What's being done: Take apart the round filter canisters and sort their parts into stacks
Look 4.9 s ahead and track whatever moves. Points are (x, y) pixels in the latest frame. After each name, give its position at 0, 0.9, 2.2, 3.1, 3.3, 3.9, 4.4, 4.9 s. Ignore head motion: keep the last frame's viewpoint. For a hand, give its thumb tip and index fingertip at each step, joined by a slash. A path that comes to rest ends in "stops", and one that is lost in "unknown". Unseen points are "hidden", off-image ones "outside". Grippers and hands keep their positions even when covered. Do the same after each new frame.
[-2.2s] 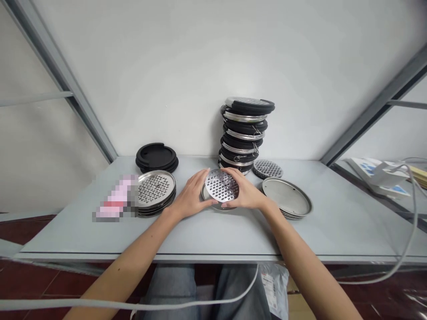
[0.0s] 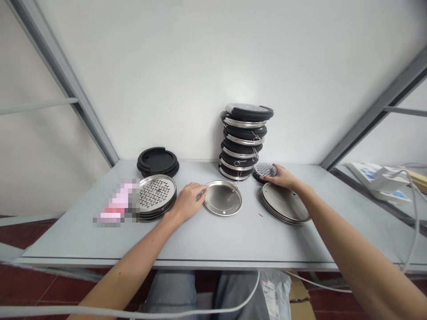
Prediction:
solid steel base plate: (222, 198) (221, 198) (216, 192) (287, 195) (285, 198) stops
left hand: (205, 193)/(211, 191) (211, 203)/(211, 190) (214, 202)/(211, 184) (208, 193)/(210, 181) (209, 193)/(211, 182) (210, 195)/(212, 187) (210, 195)/(212, 187) (210, 196)/(213, 191)
right hand: (260, 176)/(272, 164) (237, 186)/(232, 186) (225, 203)/(217, 199) (281, 213)/(277, 207) (284, 211)/(281, 210) (279, 212)/(277, 207) (280, 206)/(280, 204) (269, 160)/(272, 146)

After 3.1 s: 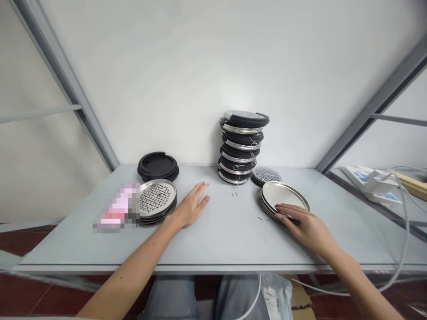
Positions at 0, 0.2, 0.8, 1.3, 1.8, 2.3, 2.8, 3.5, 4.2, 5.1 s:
round black cover: (248, 120) (248, 120) (248, 120) (248, 120) (248, 120) (246, 122) (247, 122) (246, 135) (212, 193) (215, 188)
perforated steel lid with rim: (244, 114) (244, 114) (244, 114) (244, 114) (244, 114) (238, 114) (239, 114) (237, 120) (210, 184) hidden
left hand: (208, 197)/(210, 185) (209, 197)/(211, 185) (210, 199)/(212, 191) (210, 199)/(212, 191) (211, 200)/(213, 194) (209, 202)/(212, 194) (209, 202)/(212, 195) (207, 202)/(210, 194) (204, 190)/(207, 186) (208, 194)/(208, 184)
right hand: (280, 216)/(276, 210) (283, 214)/(279, 213) (277, 215)/(276, 210) (278, 209)/(278, 207) (267, 164)/(269, 151) (245, 121)/(244, 118) (240, 125)/(239, 118) (242, 149)/(240, 133) (217, 202)/(211, 192) (233, 191)/(228, 178)

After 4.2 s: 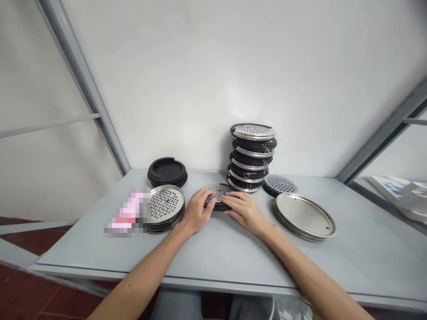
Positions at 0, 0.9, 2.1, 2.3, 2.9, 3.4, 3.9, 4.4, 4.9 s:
round black cover: (222, 201) (225, 196) (220, 210) (219, 210) (217, 207) (216, 204) (216, 200) (220, 196) (222, 196)
perforated steel lid with rim: (220, 192) hidden (223, 201) (223, 202) (221, 201) (219, 199) (221, 197) (226, 193) (230, 192)
left hand: (213, 198)/(217, 194) (217, 203)/(218, 192) (226, 224)/(215, 189) (226, 228)/(213, 191) (223, 224)/(216, 196) (224, 217)/(219, 196) (217, 205)/(217, 192) (211, 196)/(213, 187) (215, 199)/(216, 192)
right hand: (227, 211)/(220, 200) (244, 200)/(239, 185) (229, 213)/(219, 205) (226, 217)/(219, 205) (225, 222)/(220, 208) (226, 219)/(220, 203) (231, 213)/(225, 199) (241, 204)/(235, 193) (249, 195)/(243, 189)

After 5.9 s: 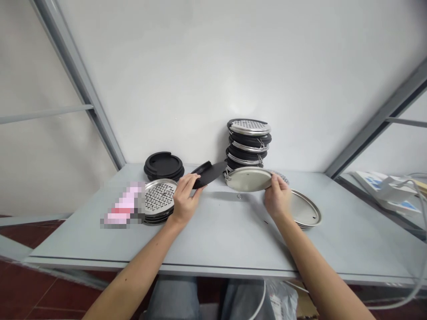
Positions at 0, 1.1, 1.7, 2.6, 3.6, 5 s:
round black cover: (207, 174) (219, 189) (236, 188) (182, 158) (174, 161) (165, 163)
left hand: (203, 186)/(203, 178) (219, 201)/(221, 195) (214, 198)/(220, 188) (195, 165)/(192, 166) (187, 169)/(185, 169) (181, 167)/(174, 166)

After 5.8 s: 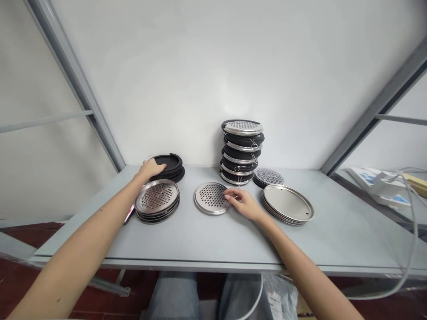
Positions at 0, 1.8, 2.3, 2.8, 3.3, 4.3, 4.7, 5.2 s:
right hand: (226, 196)/(223, 195) (226, 196)/(224, 195) (226, 200)/(225, 192) (222, 213)/(221, 189) (223, 204)/(222, 191) (222, 210)/(218, 194) stops

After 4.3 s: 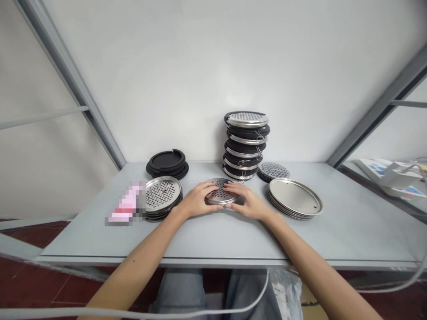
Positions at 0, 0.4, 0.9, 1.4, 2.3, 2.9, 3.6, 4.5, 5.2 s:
perforated steel lid with rim: (222, 191) (220, 191) (220, 191) (220, 191) (221, 188) (220, 187) (222, 184) (220, 181) (216, 184)
left hand: (220, 209)/(220, 189) (220, 212)/(220, 189) (220, 212)/(220, 188) (220, 212)/(221, 187) (222, 201)/(221, 185) (222, 213)/(222, 185) (217, 191)/(219, 182) (224, 207)/(212, 166) (222, 206)/(212, 167)
right hand: (227, 206)/(222, 189) (226, 208)/(221, 190) (226, 207)/(222, 190) (226, 205)/(223, 189) (226, 201)/(223, 188) (228, 196)/(225, 186) (242, 186)/(235, 180) (236, 185)/(235, 182) (239, 181)/(233, 183)

